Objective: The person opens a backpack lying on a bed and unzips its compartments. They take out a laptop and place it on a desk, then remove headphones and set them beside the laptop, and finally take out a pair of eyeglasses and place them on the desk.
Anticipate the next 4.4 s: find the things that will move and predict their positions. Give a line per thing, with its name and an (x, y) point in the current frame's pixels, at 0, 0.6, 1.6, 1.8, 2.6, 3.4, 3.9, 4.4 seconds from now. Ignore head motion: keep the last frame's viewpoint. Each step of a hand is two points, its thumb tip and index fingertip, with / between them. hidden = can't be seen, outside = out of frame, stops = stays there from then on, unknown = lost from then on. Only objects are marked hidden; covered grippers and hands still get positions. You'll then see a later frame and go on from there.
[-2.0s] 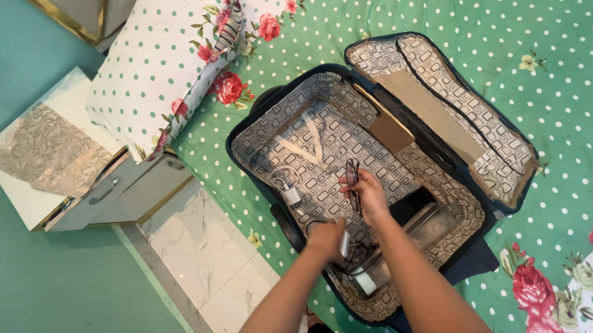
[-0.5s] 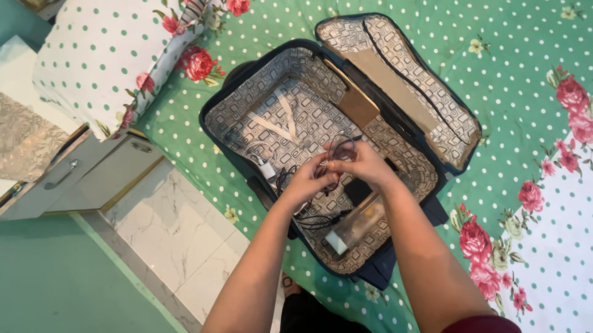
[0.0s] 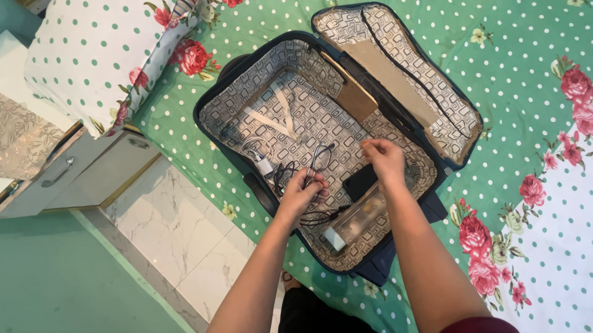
dark-framed eyeglasses: (316, 168) (313, 176) (300, 190) (301, 196) (302, 196) (379, 249) outside outside
black smartphone: (361, 182) (361, 182) (374, 171) (376, 172) (363, 164) (363, 177) (363, 177) hidden
left hand: (320, 183)/(319, 180) (314, 180)/(318, 185) (298, 192)/(300, 187) (300, 197)/(301, 192) (299, 197)/(301, 186) (375, 244)/(382, 237) outside outside
right hand: (366, 143)/(364, 142) (351, 220)/(344, 213) (354, 185)/(348, 179) (350, 185)/(345, 180) (336, 186)/(332, 172) (398, 230)/(403, 201) outside outside

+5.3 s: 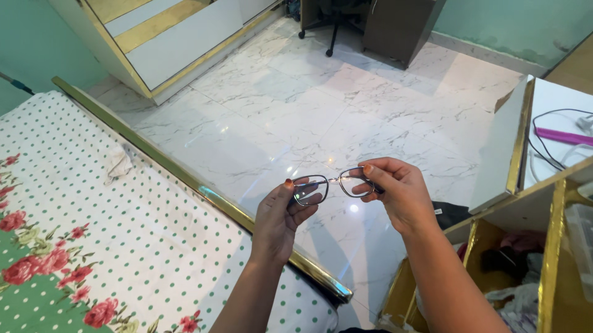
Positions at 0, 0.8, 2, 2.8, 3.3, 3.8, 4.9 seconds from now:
dark-framed eyeglasses: (334, 181) (338, 110) (369, 44) (366, 6) outside outside outside
left hand: (287, 183)/(306, 182) (300, 126)/(310, 123) (343, 59)/(339, 53) (339, 13)/(343, 12) outside outside outside
right hand: (368, 167)/(363, 166) (364, 105)/(358, 105) (390, 46)/(384, 47) (386, 10)/(382, 13) outside outside outside

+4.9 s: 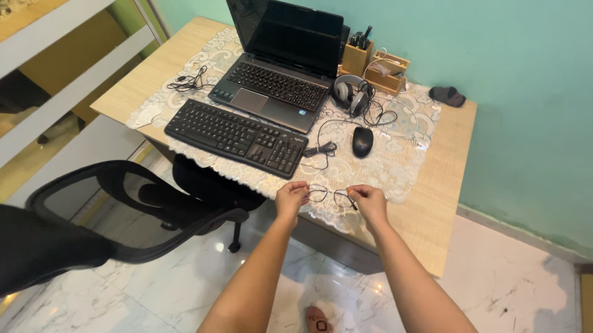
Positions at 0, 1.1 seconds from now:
left hand: (307, 188)/(305, 182) (219, 280)/(181, 259)
right hand: (349, 192)/(349, 189) (214, 270)/(199, 240)

